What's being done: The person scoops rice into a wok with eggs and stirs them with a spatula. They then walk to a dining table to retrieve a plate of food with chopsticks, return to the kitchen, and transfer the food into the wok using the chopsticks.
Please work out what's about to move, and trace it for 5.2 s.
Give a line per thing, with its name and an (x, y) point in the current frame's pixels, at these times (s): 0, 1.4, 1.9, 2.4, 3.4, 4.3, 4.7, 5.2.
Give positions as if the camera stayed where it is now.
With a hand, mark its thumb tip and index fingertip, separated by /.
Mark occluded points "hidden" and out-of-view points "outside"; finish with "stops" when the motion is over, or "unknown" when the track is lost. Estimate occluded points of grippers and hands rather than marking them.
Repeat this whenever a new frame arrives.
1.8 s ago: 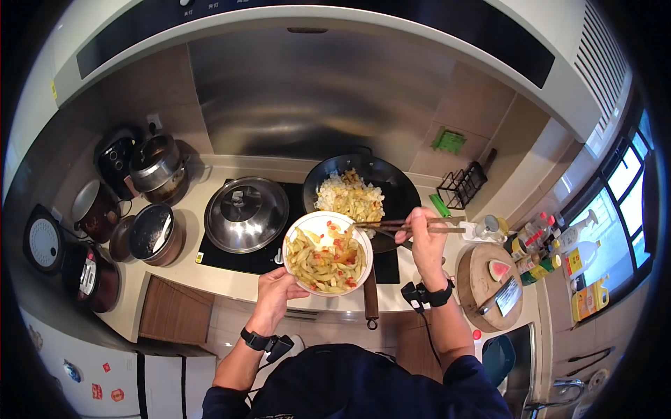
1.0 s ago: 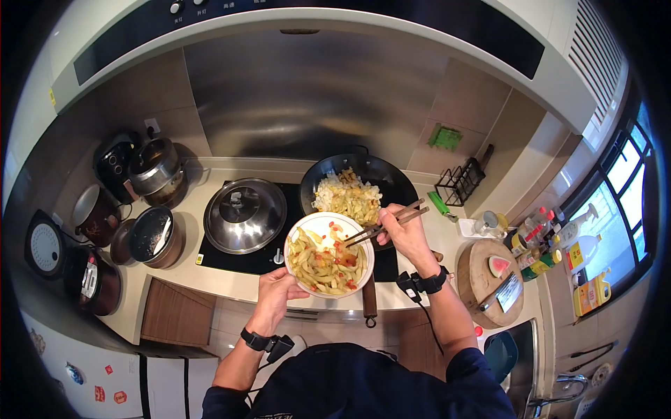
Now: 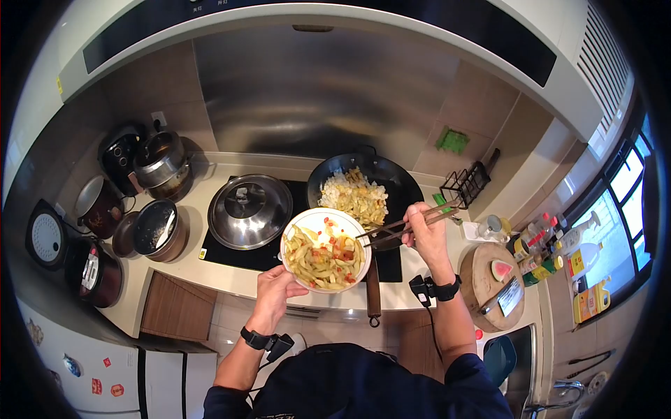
pair of brown wooden chopsticks: (409, 224) (410, 220) (405, 229) (421, 215) (410, 226) (400, 237) (400, 230) (401, 223)
right hand: (411, 207)/(406, 220) (417, 203)/(411, 215) (412, 212)/(405, 225) (432, 198)/(423, 210) (426, 206)/(416, 220) (411, 217)/(405, 231) (415, 210)/(407, 223) (405, 208)/(398, 217)

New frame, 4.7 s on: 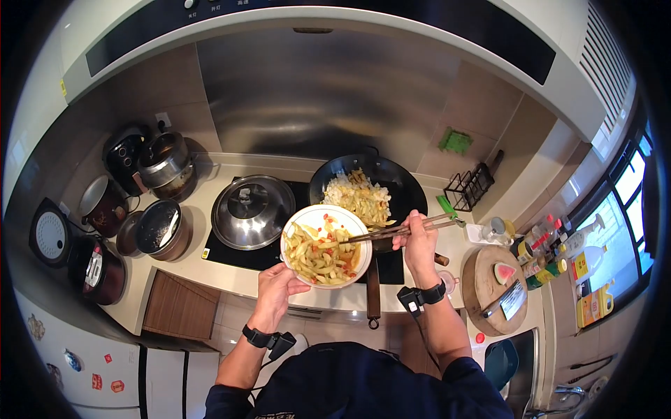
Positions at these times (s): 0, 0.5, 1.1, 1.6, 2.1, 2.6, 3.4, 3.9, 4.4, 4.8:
pair of brown wooden chopsticks: (399, 230) (400, 224) (414, 213) (387, 237) (409, 236) (401, 239) (395, 228) (399, 221) (404, 208) (389, 223)
right hand: (415, 210)/(407, 224) (404, 209)/(397, 218) (418, 202)/(410, 211) (393, 222)/(387, 234) (415, 219)/(408, 231) (405, 223)/(398, 237) (412, 208)/(403, 221) (420, 200)/(411, 214) (418, 191)/(409, 201) (393, 206)/(389, 220)

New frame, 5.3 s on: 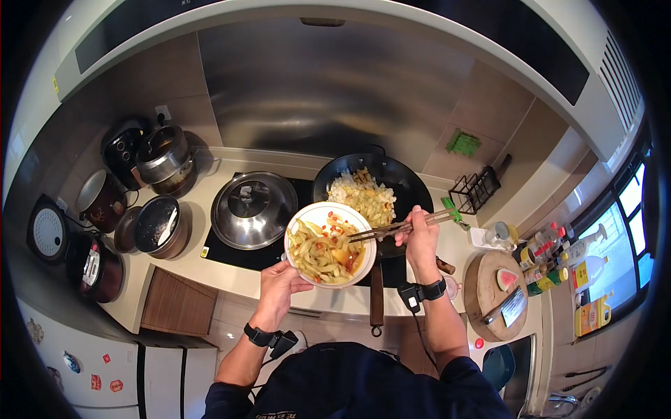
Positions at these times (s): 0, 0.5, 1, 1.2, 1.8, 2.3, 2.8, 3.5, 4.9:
white bowl of stir-fried vegetables: (330, 245) (329, 242) (331, 244) (330, 244) (329, 246) (334, 251) (338, 251) (337, 249) (342, 257)
pair of brown wooden chopsticks: (398, 227) (420, 202) (400, 230) (402, 227) (398, 217) (379, 219) (371, 227) (414, 195) (386, 251)
right hand: (418, 205)/(410, 219) (434, 185)/(426, 197) (414, 211)/(406, 225) (423, 206)/(414, 220) (410, 199)/(403, 212) (394, 199)/(386, 214) (377, 209)/(372, 222) (431, 181)/(421, 191) (394, 237)/(387, 249)

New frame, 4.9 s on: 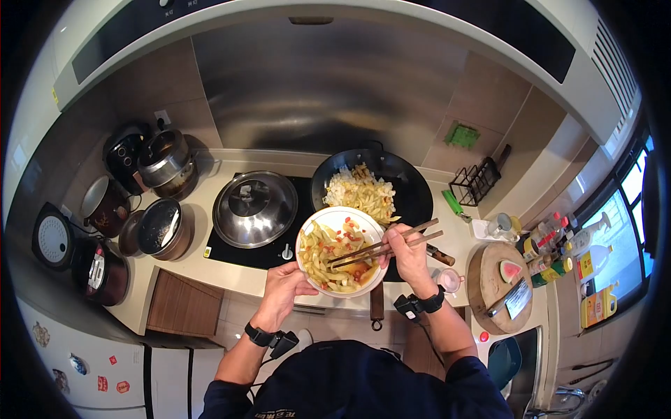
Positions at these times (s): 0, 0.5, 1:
white bowl of stir-fried vegetables: (342, 252) (338, 253) (324, 255)
pair of brown wooden chopsticks: (385, 245) (408, 218) (413, 222)
left hand: (306, 271)/(315, 266) (304, 271)/(311, 268) (292, 276)/(300, 272)
right hand: (392, 230)/(386, 243) (427, 201)/(418, 210) (417, 207)/(407, 213)

